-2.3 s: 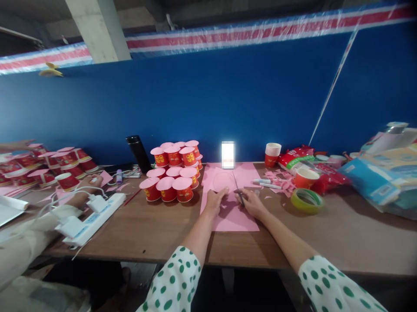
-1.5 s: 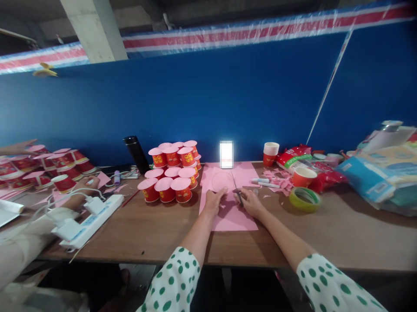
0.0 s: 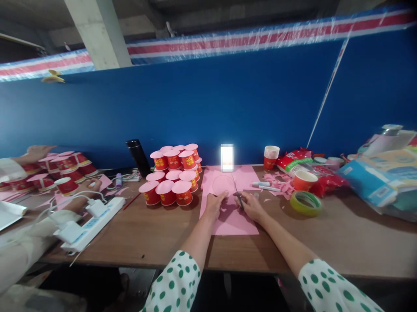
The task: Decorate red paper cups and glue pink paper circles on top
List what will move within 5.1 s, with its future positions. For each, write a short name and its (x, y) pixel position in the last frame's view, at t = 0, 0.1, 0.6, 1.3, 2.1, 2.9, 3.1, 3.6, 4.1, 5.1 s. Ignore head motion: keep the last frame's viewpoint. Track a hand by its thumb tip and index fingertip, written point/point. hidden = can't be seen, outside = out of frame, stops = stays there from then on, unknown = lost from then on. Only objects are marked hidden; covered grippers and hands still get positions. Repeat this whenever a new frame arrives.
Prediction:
black-handled scissors: (237, 194) (237, 194) (238, 194) (237, 193) (245, 189) (242, 190) (241, 191) (242, 190) (240, 192) (242, 179)
pink paper circle: (223, 185) (223, 186) (223, 186) (223, 185) (223, 185) (224, 183) (224, 184) (223, 178) (220, 174) (221, 180)
left hand: (228, 190)/(227, 196) (228, 190)/(227, 196) (228, 190)/(227, 197) (228, 190)/(227, 196) (227, 190)/(226, 196) (227, 187)/(223, 191) (226, 187)/(223, 190) (225, 182)/(223, 186) (224, 177)/(219, 182) (224, 181)/(221, 185)
right hand: (234, 199)/(233, 196) (234, 199)/(233, 196) (234, 199)/(233, 196) (234, 198)/(233, 196) (240, 192)/(238, 189) (238, 192)/(238, 188) (237, 193)/(238, 189) (238, 192)/(237, 191) (237, 195)/(236, 190) (238, 182)/(238, 178)

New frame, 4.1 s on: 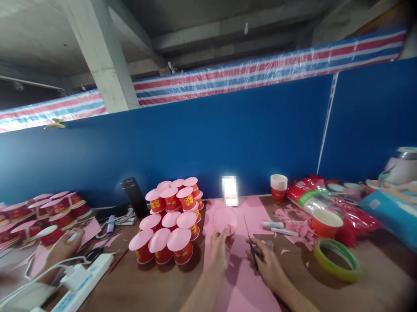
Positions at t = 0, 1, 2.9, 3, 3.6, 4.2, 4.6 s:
black-handled scissors: (251, 244) (252, 231) hidden (248, 233) (246, 236) (250, 236) (251, 238)
pink paper circle: (225, 221) (226, 228) (226, 227) (226, 227) (230, 228) stops
left hand: (230, 226)/(224, 232) (230, 231)/(227, 234) (229, 231)/(226, 237) (230, 231)/(226, 237) (232, 233)/(229, 237) (235, 234)/(231, 236) (236, 235)/(232, 235)
right hand: (247, 250)/(245, 240) (247, 236)/(247, 226) unknown

